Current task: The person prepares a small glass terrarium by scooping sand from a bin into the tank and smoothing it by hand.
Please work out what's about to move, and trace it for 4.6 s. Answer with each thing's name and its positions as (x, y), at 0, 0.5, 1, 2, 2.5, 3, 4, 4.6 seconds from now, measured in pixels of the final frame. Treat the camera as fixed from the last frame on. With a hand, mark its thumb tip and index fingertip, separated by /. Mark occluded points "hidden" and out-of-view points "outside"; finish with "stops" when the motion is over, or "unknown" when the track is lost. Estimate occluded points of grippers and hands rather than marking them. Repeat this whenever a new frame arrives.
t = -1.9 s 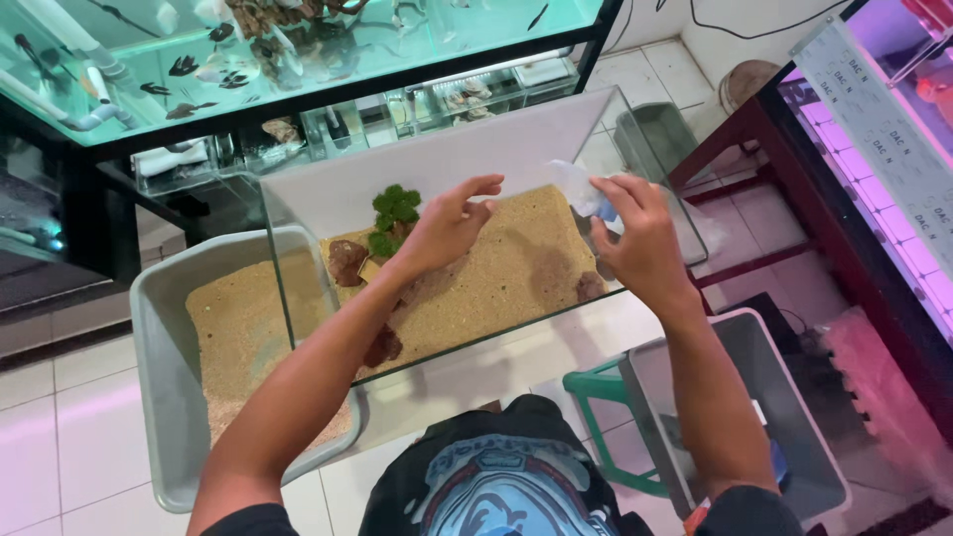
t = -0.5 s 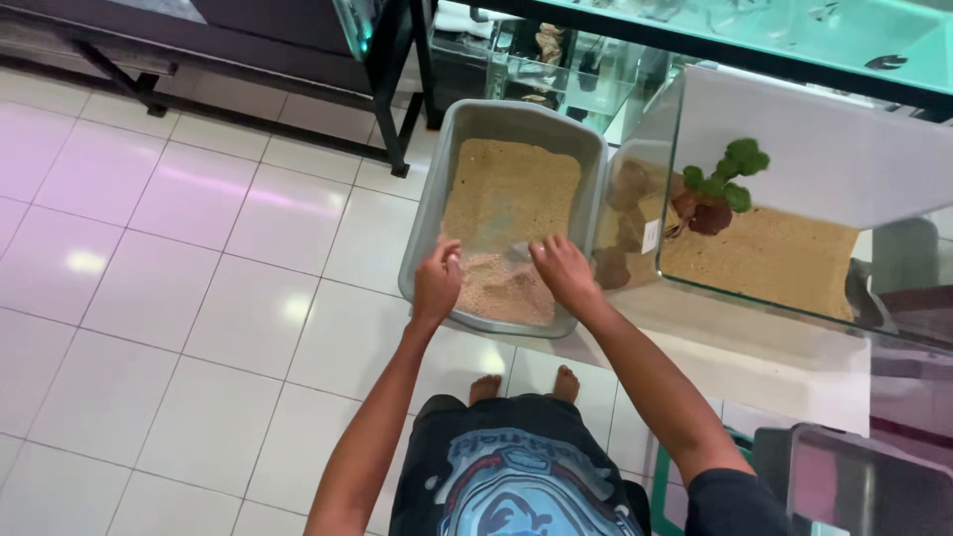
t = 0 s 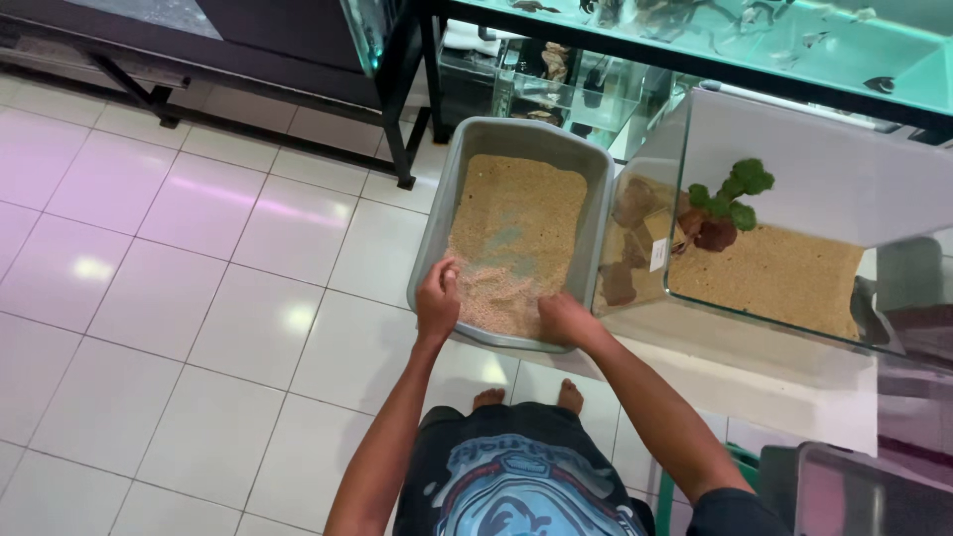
clear plastic scoop with blue cap: (506, 289) (487, 309) (489, 294) (629, 195) (922, 234) outside outside outside
left hand: (449, 273)/(454, 259) (450, 275)/(454, 259) (439, 261)/(445, 251) (567, 147)/(609, 137) (838, 163)/(900, 174) (941, 233)/(905, 248) (895, 196)/(875, 211) (897, 209)/(876, 224)
right hand: (540, 328)/(549, 323) (498, 316)/(497, 313) (512, 297)/(498, 289) (665, 220)/(661, 182) (926, 278)/outside outside outside outside

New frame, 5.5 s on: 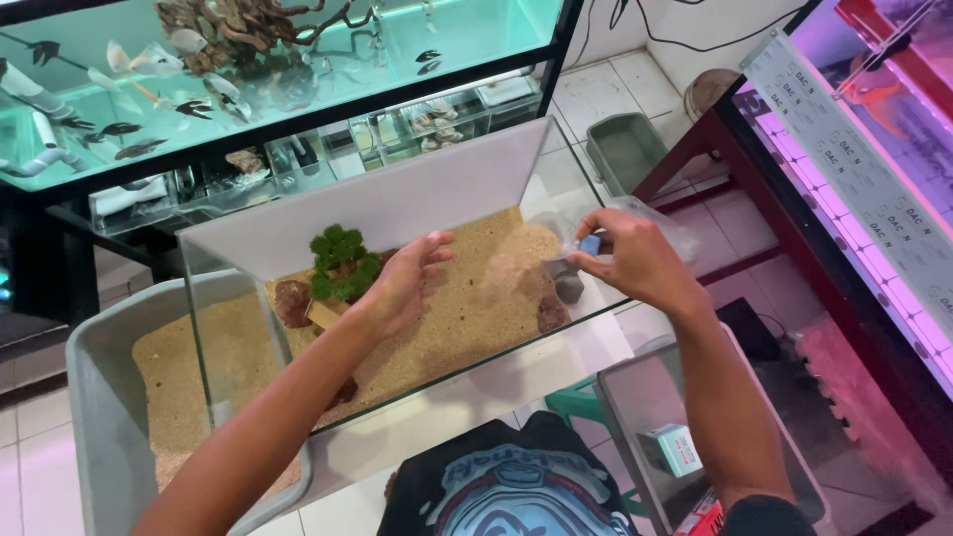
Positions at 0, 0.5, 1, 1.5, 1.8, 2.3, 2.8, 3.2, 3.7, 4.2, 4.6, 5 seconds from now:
clear plastic scoop with blue cap: (554, 247) (508, 244) (479, 229) (488, 201) (445, 247) (219, 360) (155, 463) (250, 447) (241, 453) (229, 465) (221, 470) (195, 466)
gray plastic bin of sand: (189, 414) (189, 414) (189, 414) (189, 414) (189, 414) (189, 414) (189, 414) (189, 414) (204, 407) (178, 424) (166, 433) (191, 419)
left hand: (437, 236)/(450, 235) (434, 226)/(442, 225) (427, 218)/(428, 215) (417, 211)/(419, 208) (393, 196)/(438, 192) (166, 286)/(218, 278) (99, 444)/(118, 428) (120, 496)/(99, 473) (147, 492)/(136, 466) (123, 524)/(116, 496) outside/(122, 525) outside/(125, 523)
right hand: (572, 259)/(580, 238) (529, 266)/(531, 241) (496, 253)/(496, 231) (497, 231)/(505, 218) (464, 274)/(490, 254) (234, 396)/(266, 370) (185, 482)/(163, 438) (277, 461)/(260, 435) (268, 464)/(250, 441) (251, 474)/(236, 452) (248, 475)/(233, 455) (230, 475)/(211, 452)

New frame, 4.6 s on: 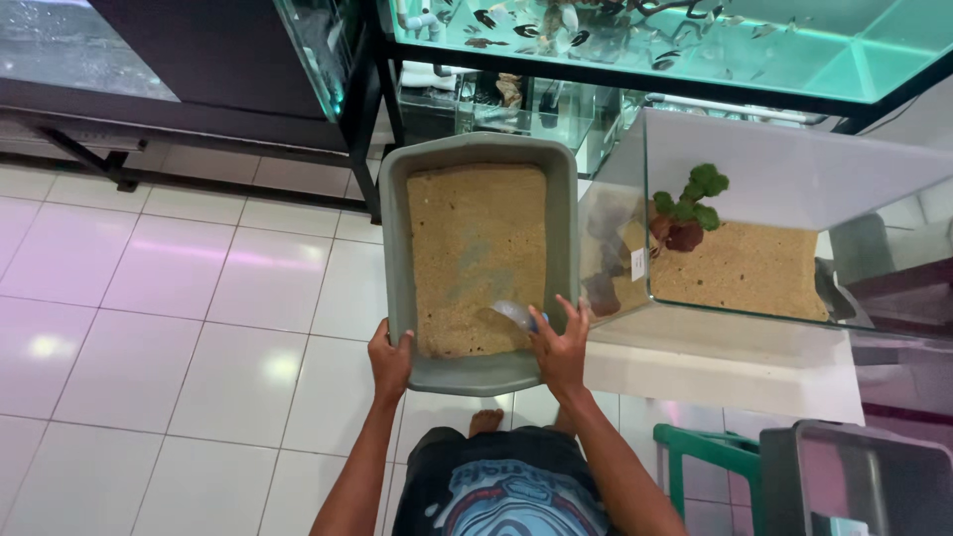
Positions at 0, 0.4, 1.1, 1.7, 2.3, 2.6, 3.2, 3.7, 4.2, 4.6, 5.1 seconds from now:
clear plastic scoop with blue cap: (514, 314) (488, 301) (517, 197) (475, 206) (444, 227) (442, 301) (513, 212) (458, 328) (475, 211) (455, 309) (489, 259)
right hand: (530, 330)/(531, 307) (507, 323)/(507, 297) (516, 213)/(519, 207) (483, 226)/(490, 209) (454, 244)/(449, 224) (465, 320)/(456, 303) (522, 236)/(531, 220) (477, 349)/(476, 328) (493, 227)/(496, 212) (472, 325)/(471, 308) (507, 263)/(507, 249)

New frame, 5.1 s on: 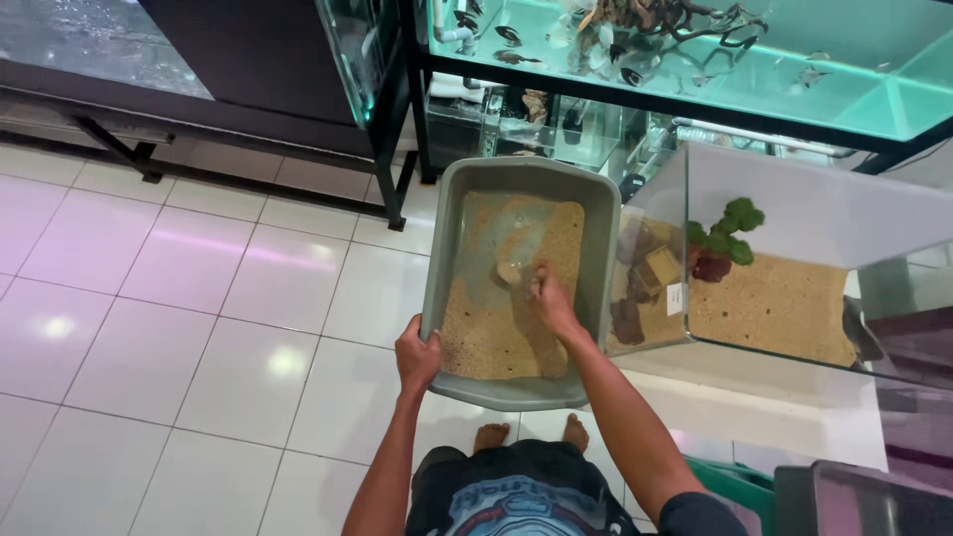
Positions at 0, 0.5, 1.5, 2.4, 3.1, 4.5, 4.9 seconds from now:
clear plastic scoop with blue cap: (514, 277) (484, 322) (549, 220) (528, 277) (537, 224) (528, 282) (559, 222)
right hand: (532, 282)/(532, 267) (494, 333)/(493, 327) (542, 226)/(548, 213) (528, 286)/(545, 293) (538, 224)/(556, 216) (524, 305)/(548, 264) (560, 232)/(564, 213)

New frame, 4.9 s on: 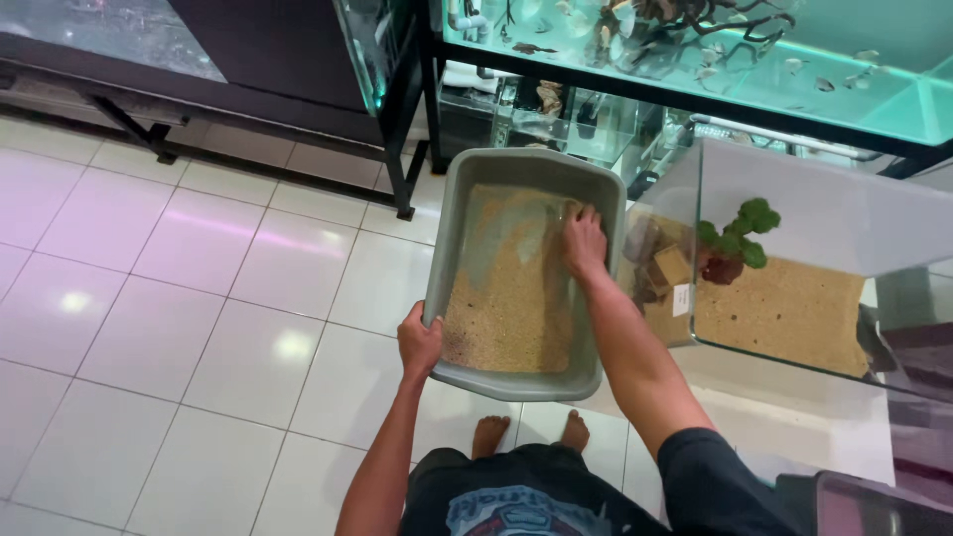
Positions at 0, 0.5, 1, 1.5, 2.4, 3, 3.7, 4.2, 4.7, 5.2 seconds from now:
clear plastic scoop with blue cap: (569, 216) (554, 253) (521, 333) (519, 343) (533, 304) (797, 273) outside outside (868, 332) (832, 339)
left hand: (438, 321)/(434, 303) (438, 317)/(434, 300) (441, 311)/(437, 295) (439, 295)/(431, 275) (484, 283)/(508, 265) (713, 212)/(754, 209) outside/(914, 268) outside/(934, 289) (908, 250)/(872, 285) (896, 253)/(856, 294)
right hand: (569, 227)/(574, 207) (559, 262)/(554, 240) (525, 336)/(520, 324) (540, 356)/(529, 329) (554, 327)/(543, 281) (820, 308)/(827, 258) outside outside (899, 364)/(882, 324) (865, 363)/(844, 335)

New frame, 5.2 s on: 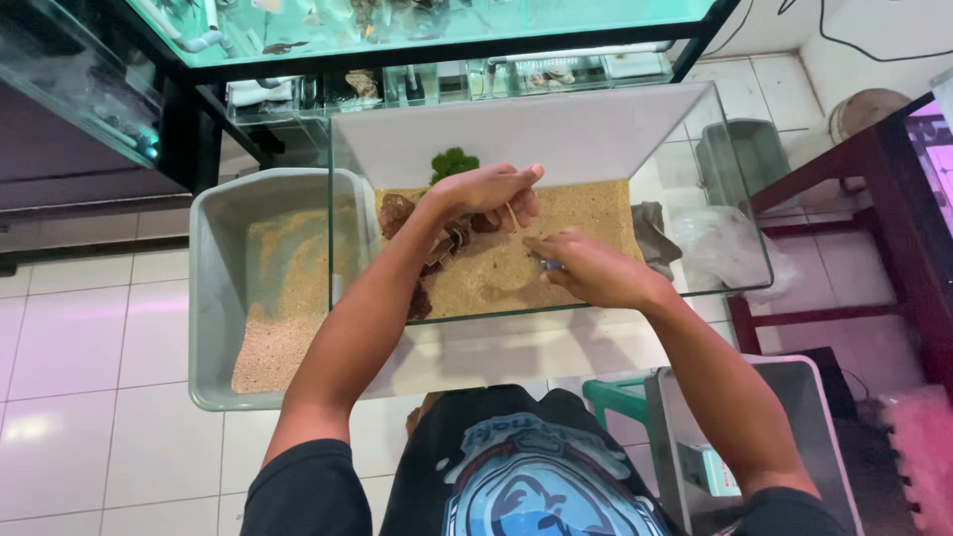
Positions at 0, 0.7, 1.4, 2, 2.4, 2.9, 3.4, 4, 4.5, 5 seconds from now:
clear plastic scoop with blue cap: (515, 266) (560, 254) (592, 228) (617, 210) (637, 209) (630, 208) (578, 192) (602, 139) (560, 171) (328, 226)
left hand: (538, 166)/(536, 213) (539, 163)/(536, 209) (537, 167)/(530, 209) (535, 172)/(523, 212) (534, 175)/(520, 215) (532, 175)/(517, 214) (533, 171)/(514, 213) (530, 169)/(514, 200) (526, 92)/(556, 108) (283, 119)/(335, 166)
right hand: (543, 281)/(530, 258) (586, 268)/(570, 251) (623, 240)/(608, 210) (642, 230)/(635, 204) (668, 226)/(664, 207) (663, 229)/(655, 212) (598, 207)/(595, 178) (615, 170)/(599, 138) (577, 201)/(592, 160) (351, 250)/(351, 204)

